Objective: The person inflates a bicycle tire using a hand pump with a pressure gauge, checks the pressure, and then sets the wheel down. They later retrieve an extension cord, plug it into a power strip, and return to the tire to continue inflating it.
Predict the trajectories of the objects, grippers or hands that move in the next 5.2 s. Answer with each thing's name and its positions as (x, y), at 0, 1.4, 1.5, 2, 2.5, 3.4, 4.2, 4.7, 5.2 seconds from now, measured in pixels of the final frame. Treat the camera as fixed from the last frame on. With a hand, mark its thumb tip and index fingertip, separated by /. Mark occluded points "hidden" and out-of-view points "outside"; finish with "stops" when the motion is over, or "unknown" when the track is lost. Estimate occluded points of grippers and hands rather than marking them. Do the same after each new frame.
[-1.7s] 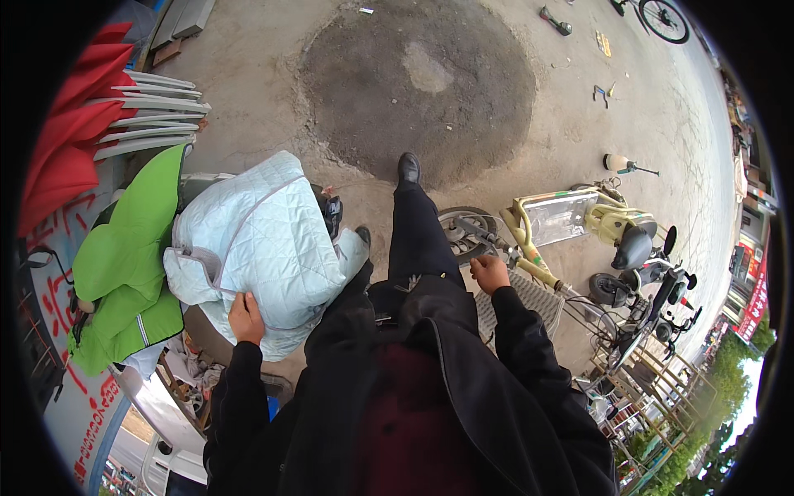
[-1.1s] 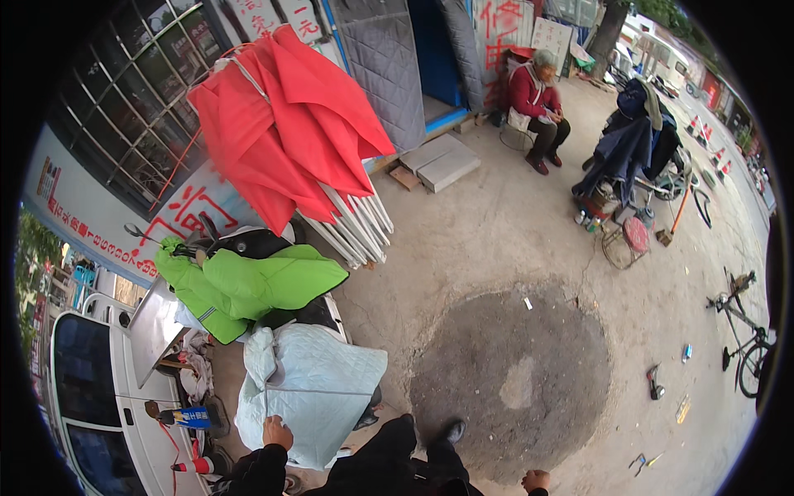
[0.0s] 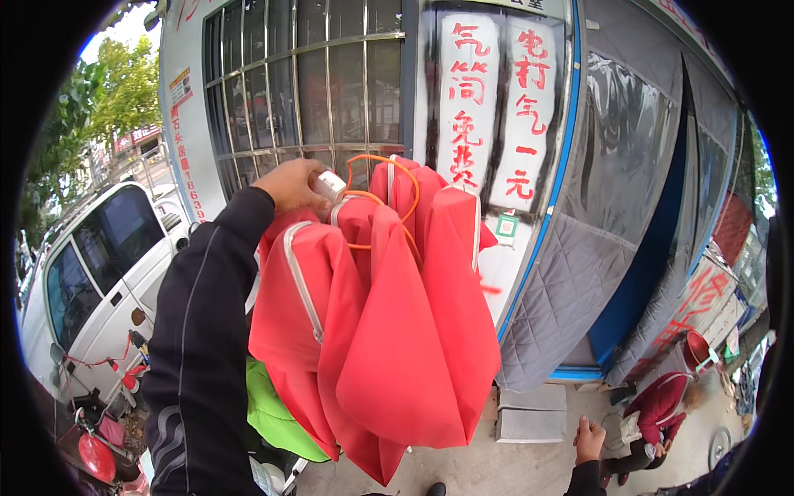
white power strip with orange cord: (329, 186) (213, 125) (209, 140) (230, 119) (449, 75) (537, 262) (556, 359) (664, 401) (706, 400)
left hand: (321, 204)/(317, 178) (207, 103)/(196, 92) (205, 128)/(194, 112) (199, 124)/(206, 115) (462, 52)/(425, 47) (547, 233)/(512, 218) (553, 338)/(552, 337) (671, 386)/(664, 385) (714, 383)/(711, 383)
right hand: (583, 418)/(579, 434) (377, 203)/(388, 199) (378, 197)/(388, 196) (424, 57)/(425, 52) (527, 76)/(528, 70) (584, 303)/(581, 313) (699, 467)/(695, 476) unknown

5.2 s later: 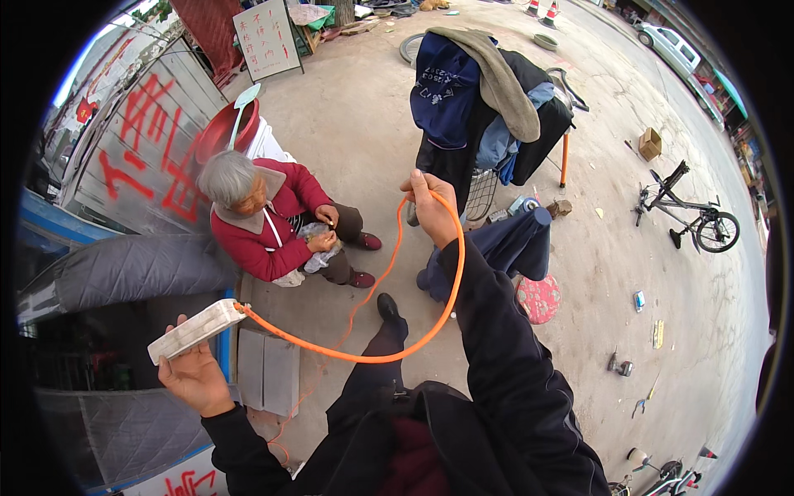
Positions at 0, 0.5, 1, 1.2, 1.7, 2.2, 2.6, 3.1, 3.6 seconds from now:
white power strip with orange cord: (196, 330) (240, 169) (290, 108) (293, 96) (282, 66) (283, 64) (273, 66) (285, 30) (304, 29)
left hand: (159, 356)/(167, 325) (199, 184)/(214, 175) (273, 108)/(271, 122) (277, 94)/(275, 104) (270, 66)/(267, 72) (276, 64)/(275, 71) (275, 61)/(275, 70) (287, 24)/(286, 31) (295, 31)/(302, 36)
right hand: (413, 174)/(405, 191) (379, 135)/(375, 147) (355, 138)/(361, 146) (347, 126)/(355, 131) (314, 78)/(317, 83) (295, 48)/(293, 55) (299, 43)/(302, 44) (258, 48)/(261, 50) (240, 62)/(243, 64)

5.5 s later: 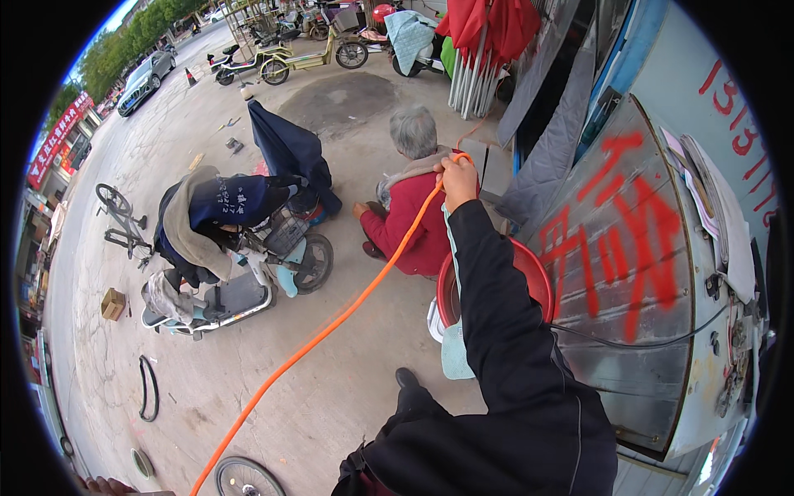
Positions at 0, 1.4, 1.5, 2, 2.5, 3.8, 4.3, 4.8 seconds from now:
white power strip with orange cord: hidden outside outside outside outside outside (484, 480) (453, 471)
right hand: (443, 161)/(442, 159) (419, 475)/(416, 466) outside/(439, 487) outside outside (578, 465)/(578, 459) (576, 397)/(578, 387) (583, 334)/(590, 325)

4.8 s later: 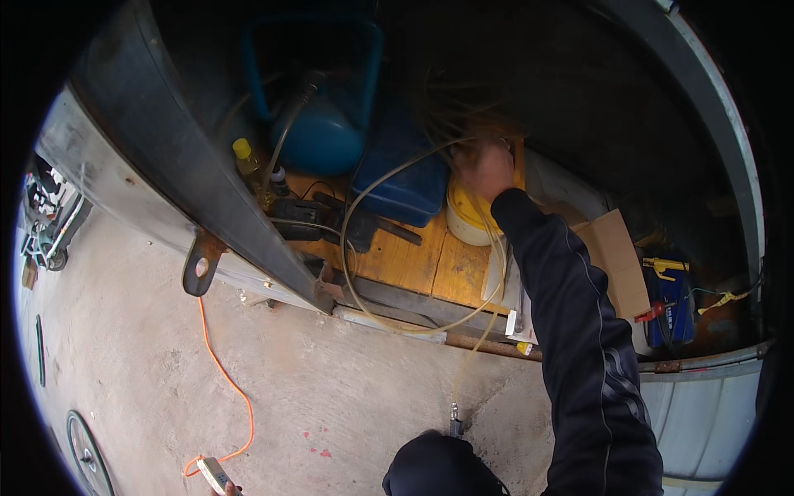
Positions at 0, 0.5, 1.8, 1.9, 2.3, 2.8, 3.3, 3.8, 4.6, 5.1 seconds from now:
white power strip with orange cord: (216, 476) (231, 495) (253, 483) (254, 473) (270, 466) (287, 478) (305, 458) (283, 467) (285, 466) (279, 456)
black power cable with yellow plug: hidden hidden (415, 248) (364, 303) (407, 329) (353, 290) (447, 296) (388, 360) (346, 424) (310, 462)
left hand: (230, 484)/(232, 484) outside (250, 474)/(253, 474) (251, 465)/(255, 464) (266, 457)/(270, 454) (278, 473)/(284, 459) (296, 452)/(307, 433) (275, 458)/(286, 443) (263, 460)/(290, 440) (265, 449)/(291, 434)
right hand: (457, 152)/(470, 130) (447, 142)/(460, 118) (413, 192)/(406, 178) (397, 247)/(382, 236) (394, 346)/(389, 337) (345, 293)/(353, 282) (511, 162)/(497, 175) (471, 293)/(465, 291) (343, 429)/(352, 420) (314, 462)/(334, 454)

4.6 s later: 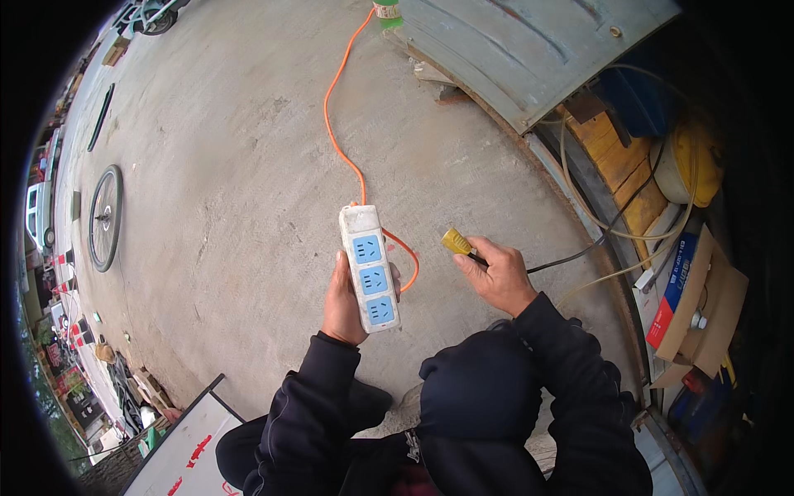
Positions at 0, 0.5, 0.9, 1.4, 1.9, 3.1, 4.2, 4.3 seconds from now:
white power strip with orange cord: (370, 269) (402, 247) (414, 241) (446, 233) stops
black power cable with yellow plug: (478, 258) (443, 268) (436, 258) (474, 230) (493, 254) hidden (538, 268) (538, 268)
left hand: (337, 249)/(385, 241) (373, 230)/(411, 231) (402, 231)/(423, 225) (308, 239)/(306, 237) (254, 420)/(256, 422) (113, 345)/(116, 350) (81, 250)/(85, 248) (77, 246)/(80, 245)
right hand: (459, 262)/(469, 259) (445, 280)/(464, 284) (440, 274)/(464, 278) (459, 241)/(477, 242) (457, 285)/(481, 276) (74, 182)/(81, 181) (57, 310)/(63, 312) (59, 315)/(64, 317)

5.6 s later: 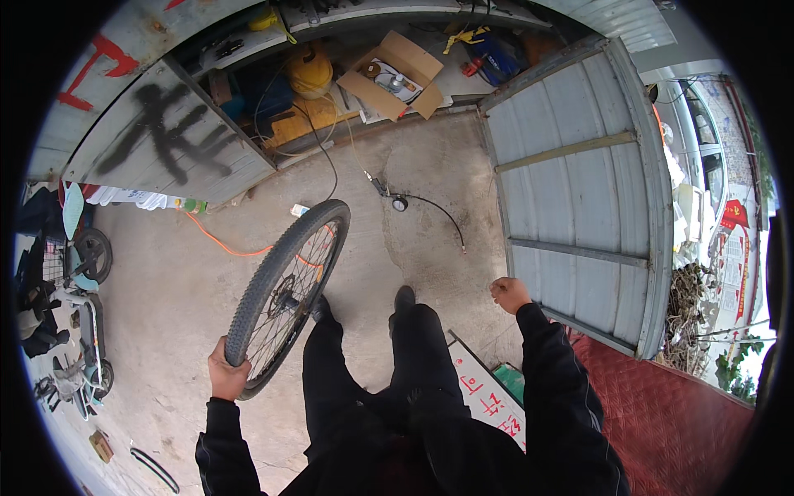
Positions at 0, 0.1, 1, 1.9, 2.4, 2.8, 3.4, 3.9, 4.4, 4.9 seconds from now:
bicycle wheel with knobby black tire: (288, 299) (304, 291) (339, 309) (354, 298) (332, 312) (302, 361) (323, 370) (320, 362) (317, 359) (319, 370)
tire inflator with pressure gauge, black hose and red nozzle: (401, 202) (401, 202) (401, 202) (382, 227) (397, 221) (385, 228) (353, 260) (350, 266) (339, 282) (335, 305)
left hand: (244, 358)/(239, 349) (267, 346)/(262, 337) (327, 369)/(320, 375) (318, 309)/(319, 310) (350, 368)/(317, 358) (352, 407)/(338, 414) (321, 417)/(324, 417) (333, 404)/(334, 406) (345, 385)/(342, 397) (355, 397)/(346, 407)
right hand: (490, 287)/(492, 289) (489, 283)/(492, 285) (461, 237)/(459, 233) (389, 257)/(393, 255) (412, 275)/(418, 266) (387, 291)/(391, 277) (350, 323)/(348, 313) (377, 342)/(374, 341) (361, 348)/(360, 342) (343, 378)/(354, 372)

